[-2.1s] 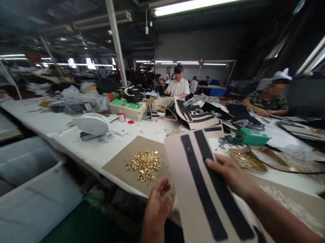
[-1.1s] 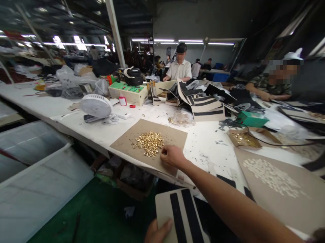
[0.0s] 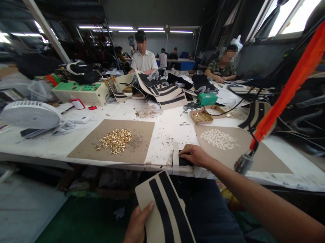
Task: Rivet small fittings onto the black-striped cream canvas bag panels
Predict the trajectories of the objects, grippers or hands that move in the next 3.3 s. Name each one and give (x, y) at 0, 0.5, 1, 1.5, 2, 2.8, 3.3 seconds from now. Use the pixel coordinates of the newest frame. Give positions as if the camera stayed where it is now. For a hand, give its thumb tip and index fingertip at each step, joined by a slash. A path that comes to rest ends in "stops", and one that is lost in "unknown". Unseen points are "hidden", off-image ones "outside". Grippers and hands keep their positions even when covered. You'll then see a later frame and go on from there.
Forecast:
black-striped cream bag panel: (165, 213) (165, 212) (169, 207) (188, 197) (190, 185) (189, 181) (190, 180)
left hand: (153, 202)/(155, 199) (154, 201)/(155, 199) (154, 188)/(156, 186) (178, 169)/(176, 168) (180, 155)/(180, 153) (180, 152)/(179, 150) (181, 154)/(183, 148)
right hand: (182, 156)/(179, 157) (182, 157)/(180, 158) (186, 155)/(184, 152) (185, 167)/(185, 170) (187, 154)/(188, 156) (185, 153)/(187, 154) (184, 151)/(186, 152)

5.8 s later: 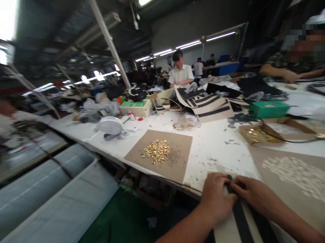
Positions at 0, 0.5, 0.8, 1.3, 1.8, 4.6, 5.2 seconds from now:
black-striped cream bag panel: (244, 223) (228, 191) (231, 194) (253, 238) (255, 235) (244, 225) (253, 236)
grey electric screwdriver with orange strap: outside outside outside outside outside (272, 163) (254, 157)
left hand: (235, 198)/(231, 183) (239, 204)/(230, 184) (237, 203)/(230, 185) (232, 191)/(233, 181) (234, 190)/(235, 180) (239, 195)/(236, 184) (235, 190)/(236, 182)
right hand: (232, 184)/(235, 190) (227, 184)/(232, 190) (227, 184)/(232, 191) (234, 181)/(233, 182) (236, 181)/(237, 186) (254, 159)/(249, 157) (230, 158)/(236, 163)

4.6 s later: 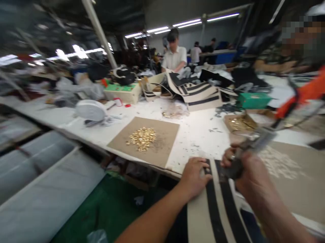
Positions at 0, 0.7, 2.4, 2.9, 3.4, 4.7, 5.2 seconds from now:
black-striped cream bag panel: (217, 206) (223, 214) hidden hidden (214, 182) (220, 200) (222, 214)
grey electric screwdriver with orange strap: (249, 152) (235, 147) hidden (220, 157) (224, 151) outside outside
right hand: (233, 148)/(230, 146) (212, 148)/(217, 152) unknown

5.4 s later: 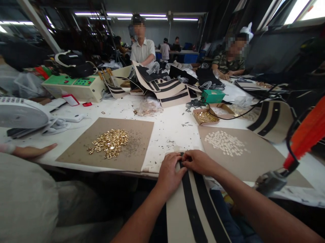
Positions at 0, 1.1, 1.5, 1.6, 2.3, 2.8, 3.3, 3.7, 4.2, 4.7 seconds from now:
black-striped cream bag panel: (193, 201) (191, 186) (192, 185) (192, 186) (192, 185) (192, 188) (192, 196) (192, 193) (193, 204) (194, 200)
left hand: (184, 168)/(184, 160) (183, 165)/(183, 155) (174, 171)/(171, 160) (178, 170)/(178, 160) (183, 165)/(183, 157) (183, 166)/(182, 158) (184, 170)/(182, 160) (186, 174)/(182, 164) (188, 171)/(184, 165) (185, 167)/(183, 160)
right hand: (186, 163)/(184, 164) (191, 164)/(191, 166) (191, 164)/(191, 165) (191, 163)/(191, 165) (190, 162)/(190, 165) (188, 161)/(189, 163) (185, 160)/(185, 164) (184, 164)/(184, 166) (185, 164)/(185, 166) (222, 175)/(219, 170)

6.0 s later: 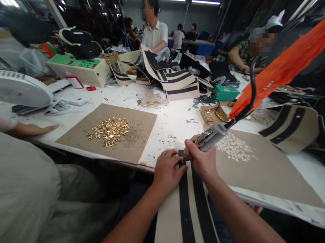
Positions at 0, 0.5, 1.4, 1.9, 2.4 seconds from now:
black-striped cream bag panel: (186, 206) (187, 206) (189, 182) (190, 171) (191, 203)
grey electric screwdriver with orange strap: (207, 140) (206, 141) (188, 144) (241, 154) (266, 203)
left hand: (185, 167)/(184, 159) (186, 167)/(185, 158) (181, 166)/(181, 153) (179, 172)/(180, 162) (182, 170)/(183, 161)
right hand: (186, 142)/(190, 147) (182, 144)/(187, 149) (173, 148)/(181, 151) (219, 158)/(216, 153) (265, 223)/(266, 202)

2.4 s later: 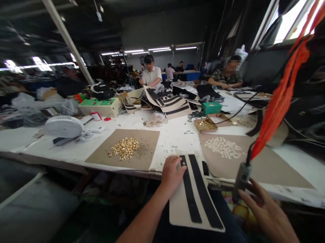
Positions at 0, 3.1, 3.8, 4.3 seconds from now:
black-striped cream bag panel: (194, 192) (163, 200) (175, 209) (175, 209)
small gold fitting: hidden (176, 151) (183, 160) (183, 161)
left hand: (184, 168)/(184, 160) (150, 204)/(153, 200) (160, 206)/(163, 200) (160, 205)/(163, 200)
right hand: (249, 195)/(250, 182) (176, 149)/(177, 151) (184, 160)/(186, 162) (186, 161)/(185, 163)

